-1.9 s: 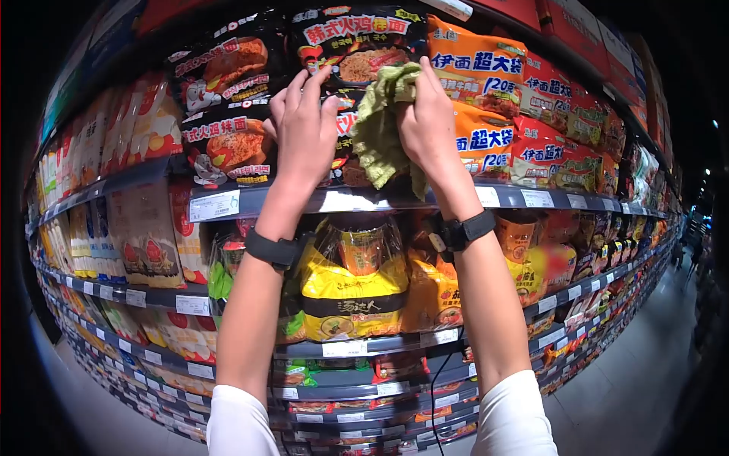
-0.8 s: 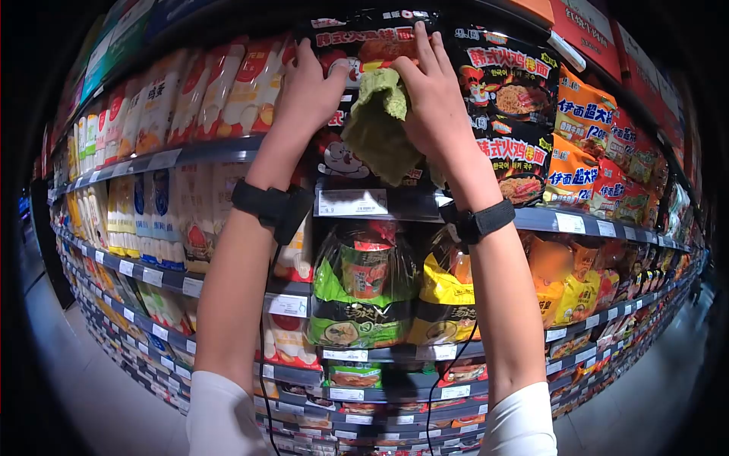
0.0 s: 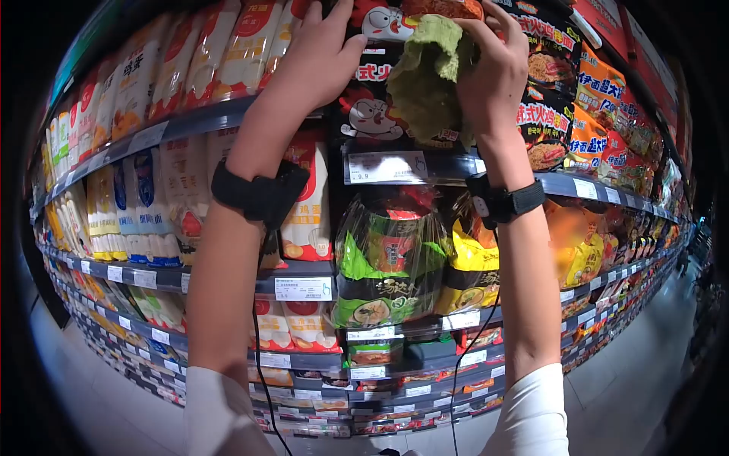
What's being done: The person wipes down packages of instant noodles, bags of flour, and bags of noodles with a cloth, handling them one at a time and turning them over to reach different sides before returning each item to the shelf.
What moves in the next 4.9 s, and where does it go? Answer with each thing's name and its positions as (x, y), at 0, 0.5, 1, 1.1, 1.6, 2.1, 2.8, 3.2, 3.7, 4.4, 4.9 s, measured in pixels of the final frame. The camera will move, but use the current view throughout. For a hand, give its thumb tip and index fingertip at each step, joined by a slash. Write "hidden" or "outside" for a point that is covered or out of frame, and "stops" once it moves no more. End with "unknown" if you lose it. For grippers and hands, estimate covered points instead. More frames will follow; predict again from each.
green cleaning cloth: (427, 80) (390, 147) (404, 21) (398, 31) (416, 234) (385, 323) (208, 224) (248, 226) (210, 186) (154, 232) (233, 289)
left hand: (360, 42)/outside (348, 58)/(342, 12) (329, 83)/(332, 42) (330, 87)/(336, 48) (350, 208)/(341, 170) (359, 295)/(356, 259) (197, 269)/(193, 244) (187, 260)/(180, 232) (207, 272)/(207, 249) (185, 282)/(183, 265) (185, 295)/(188, 281)
right hand: (462, 47)/(456, 21) (424, 143)/(416, 131) (442, 49)/(442, 7) (433, 51)/(429, 11) (434, 233)/(434, 208) (404, 326)/(395, 312) (236, 236)/(219, 211) (266, 248)/(247, 219) (233, 198)/(218, 173) (176, 239)/(164, 225) (265, 306)/(243, 288)

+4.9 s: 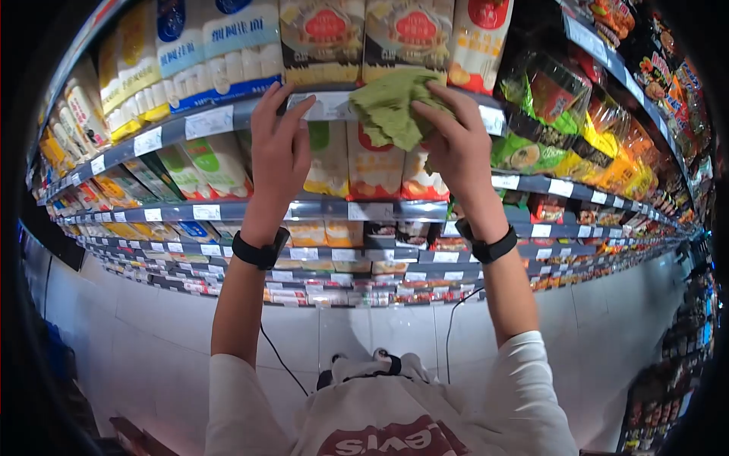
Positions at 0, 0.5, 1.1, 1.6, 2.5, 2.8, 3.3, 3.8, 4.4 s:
green cleaning cloth: (393, 108) (412, 164) (357, 166) (363, 159) (295, 200) (265, 177) (273, 179) (278, 177) (266, 195)
left hand: (297, 125)/(312, 100) (352, 188)/(361, 161) (337, 194)/(340, 181) (336, 198)/(341, 177) (254, 199)/(249, 172) (264, 185)/(250, 162) (270, 187)/(253, 165) (269, 175)/(259, 168) (265, 202)/(250, 171)
right hand: (436, 133)/(420, 105) (427, 187)/(426, 165) (382, 187)/(379, 164) (391, 180)/(384, 158) (307, 202)/(310, 197) (275, 163)/(286, 164) (289, 153)/(292, 150) (292, 154)/(295, 152) (281, 173)/(286, 160)

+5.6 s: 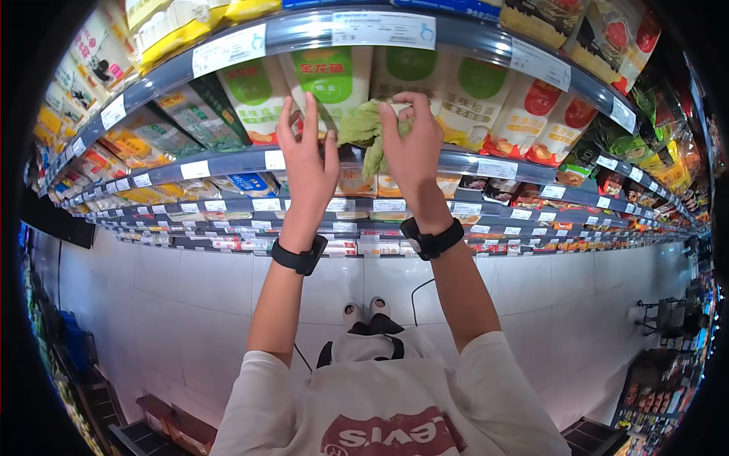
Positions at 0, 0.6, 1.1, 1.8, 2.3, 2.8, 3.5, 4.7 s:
green cleaning cloth: (364, 129) (408, 107) (447, 151) (237, 101) (178, 117) (206, 141) (160, 78) hidden
left hand: (325, 135)/(313, 93) (379, 158)/(373, 122) (360, 166)/(358, 132) (195, 148)/(180, 122) (204, 151)/(194, 130) (204, 159)/(195, 135) unknown
right hand: (382, 108)/(399, 99) (428, 125)/(424, 110) (464, 166)/(464, 152) (265, 114)/(253, 98) (199, 119)/(188, 106) (224, 153)/(216, 138) (178, 90)/(163, 62) unknown

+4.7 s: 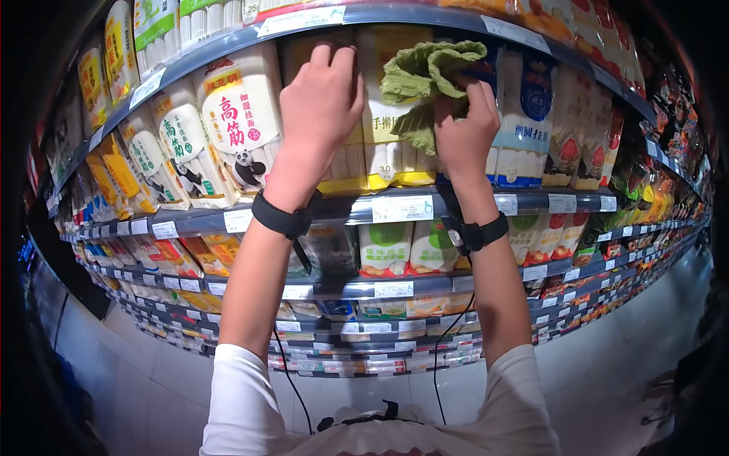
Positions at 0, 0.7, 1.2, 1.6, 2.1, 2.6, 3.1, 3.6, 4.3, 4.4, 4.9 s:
green cleaning cloth: (426, 84) (393, 89) (391, 138) (288, 145) (225, 177) (237, 219) (259, 254) (257, 267) (192, 244) (194, 243) (164, 245)
left hand: (360, 74)/(351, 54) (374, 65)/(371, 50) (371, 86)/(380, 57) (218, 165)/(211, 138) (181, 223)/(179, 201) (220, 279)/(218, 258) (231, 275)/(228, 250) (215, 281)/(218, 263) (191, 290)/(194, 280) (182, 290)/(182, 281) (165, 270)/(162, 258)
right hand: (444, 97)/(451, 80) (409, 112)/(406, 99) (411, 138)/(403, 126) (308, 148)/(293, 122) (246, 187)/(229, 165) (258, 244)/(244, 221) (268, 263)/(261, 248) (259, 278)/(256, 261) (195, 255)/(191, 245) (201, 262)/(195, 247) (165, 255)/(163, 242)

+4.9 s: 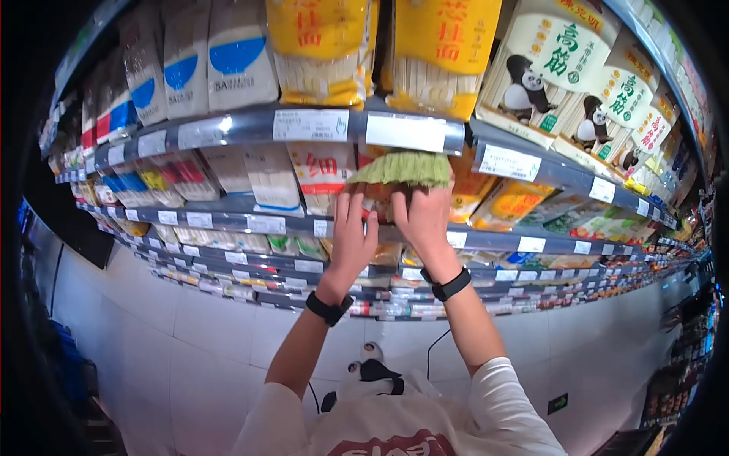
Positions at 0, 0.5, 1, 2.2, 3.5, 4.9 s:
green cleaning cloth: (403, 172) (404, 182) (400, 207) (320, 218) (217, 178) (224, 196)
white noodle bag with blue bottom stripe: (273, 179) (273, 179) (273, 179) (273, 179) (219, 172) (230, 172)
left hand: (372, 214)/(365, 192) (366, 180)/(356, 170) (294, 167)/(290, 158) (283, 163)/(276, 163) (213, 182)/(210, 171) (213, 199)/(217, 181)
right hand: (399, 191)/(407, 169) (418, 184)/(424, 160) (408, 214)/(409, 194) (330, 229)/(324, 214) (226, 181)/(224, 163) (224, 199)/(238, 177)

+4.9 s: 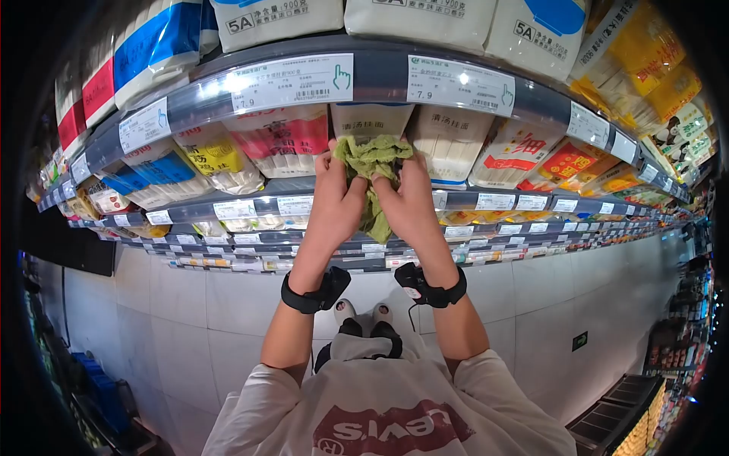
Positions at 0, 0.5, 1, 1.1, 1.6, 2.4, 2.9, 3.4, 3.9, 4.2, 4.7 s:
green cleaning cloth: (374, 171) (374, 178) (389, 209) (373, 202) (372, 215) (361, 187) (294, 199) (284, 197) (282, 212) (286, 187) (301, 156)
left hand: (359, 178)/(355, 149) (357, 178)/(348, 137) (354, 202)/(340, 157) (356, 200)/(348, 153) (353, 204)/(338, 157) (323, 203)/(303, 167) (273, 186)/(249, 154) (274, 197)/(258, 160) (282, 207)/(259, 154) (276, 188)/(273, 141) (254, 207)/(264, 171)
right hand: (379, 176)/(392, 143) (387, 178)/(399, 139) (398, 196)/(392, 157) (382, 191)/(378, 157) (382, 209)/(379, 177) (383, 186)/(375, 168) (313, 191)/(302, 168) (302, 191)/(295, 163) (306, 196)/(296, 175) (309, 179)/(300, 158) (317, 150)/(297, 133)

